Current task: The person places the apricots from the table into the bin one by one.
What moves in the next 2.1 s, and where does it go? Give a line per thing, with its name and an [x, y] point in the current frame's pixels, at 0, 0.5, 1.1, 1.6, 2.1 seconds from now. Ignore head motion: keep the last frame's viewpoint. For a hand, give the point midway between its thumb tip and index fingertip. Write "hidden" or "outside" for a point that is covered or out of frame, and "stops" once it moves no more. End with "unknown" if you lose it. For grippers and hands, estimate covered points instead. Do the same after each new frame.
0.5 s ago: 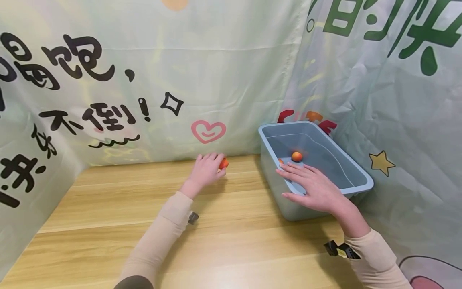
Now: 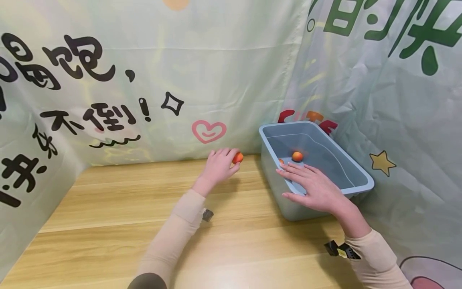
small orange apricot: [238, 157] [252, 148] [268, 141] hidden hidden
left hand: [243, 158] [257, 148] [274, 142] [281, 144] [274, 151]

